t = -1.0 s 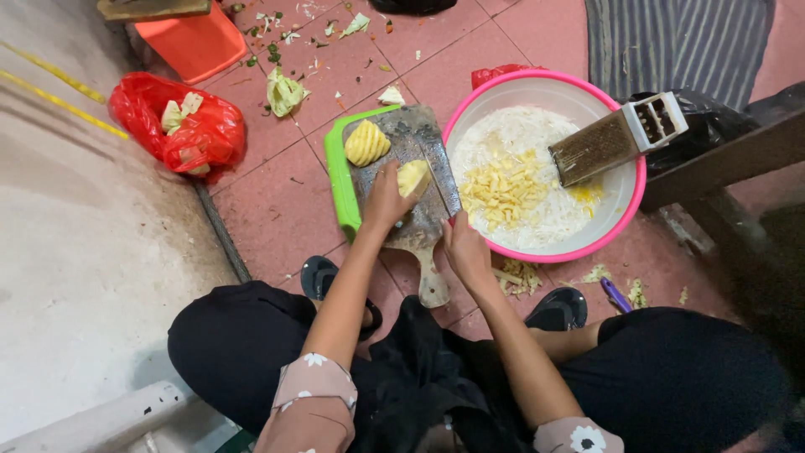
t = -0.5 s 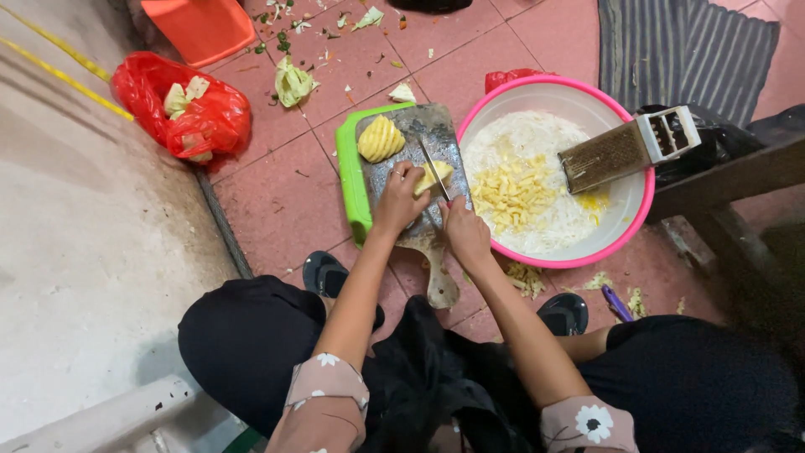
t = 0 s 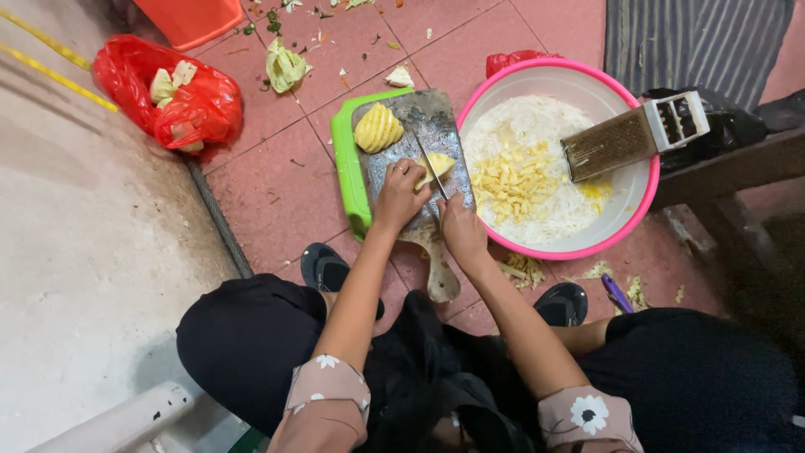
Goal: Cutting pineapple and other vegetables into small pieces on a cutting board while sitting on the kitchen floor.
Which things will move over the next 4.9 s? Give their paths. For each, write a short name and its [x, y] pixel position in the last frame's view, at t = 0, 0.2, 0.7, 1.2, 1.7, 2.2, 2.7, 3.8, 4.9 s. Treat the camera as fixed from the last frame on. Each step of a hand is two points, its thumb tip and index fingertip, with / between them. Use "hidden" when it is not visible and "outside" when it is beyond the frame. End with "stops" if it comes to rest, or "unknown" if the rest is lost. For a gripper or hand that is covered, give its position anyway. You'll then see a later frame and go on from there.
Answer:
kitchen knife: [431, 172] [431, 182] [435, 194] [431, 192] [425, 173] [426, 194] [425, 204] [419, 195] [418, 199]
peeled pineapple wedge: [433, 170] [430, 173] [422, 170] [408, 178] [380, 190] [389, 183] [403, 188] stops
left hand: [427, 186]/[423, 177] [426, 186]/[422, 178] [427, 184]/[422, 155] [419, 192]/[409, 167] [374, 189]/[355, 175] [373, 171]/[379, 166] [411, 196]/[400, 172] stops
right hand: [439, 205]/[454, 213] [440, 211]/[454, 218] [437, 208]/[452, 214] [434, 208]/[448, 216] [433, 196]/[445, 208] [425, 223]/[437, 235] [430, 232]/[444, 240] [425, 217]/[440, 220] [426, 221]/[440, 222]

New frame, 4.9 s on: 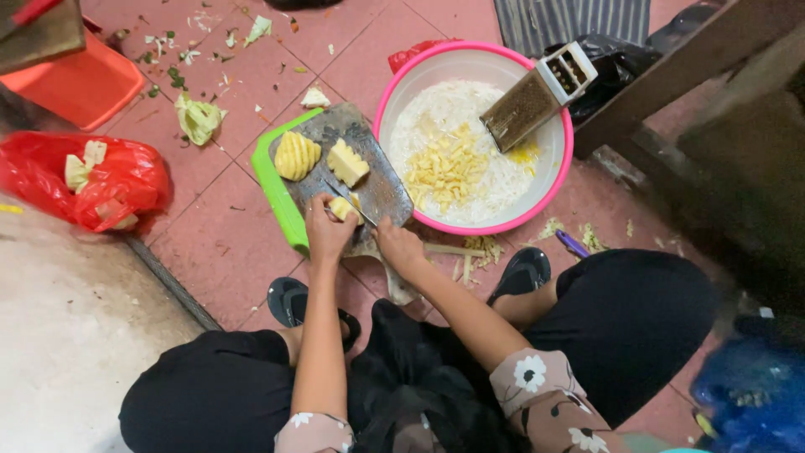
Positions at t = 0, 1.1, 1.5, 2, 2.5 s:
kitchen knife: [360, 213] [384, 221] [379, 246] [364, 252] [361, 254]
peeled pineapple wedge: [341, 209] [313, 222] [322, 227] [326, 230] [335, 236]
left hand: [354, 216]/[333, 198] [302, 213]/[314, 204] [330, 233]/[302, 222] [340, 240]/[321, 225] [342, 251]/[327, 237]
right hand: [374, 231]/[388, 229] [401, 254]/[410, 254] [402, 280]/[411, 276] [384, 284]/[393, 278] [377, 280]/[390, 271]

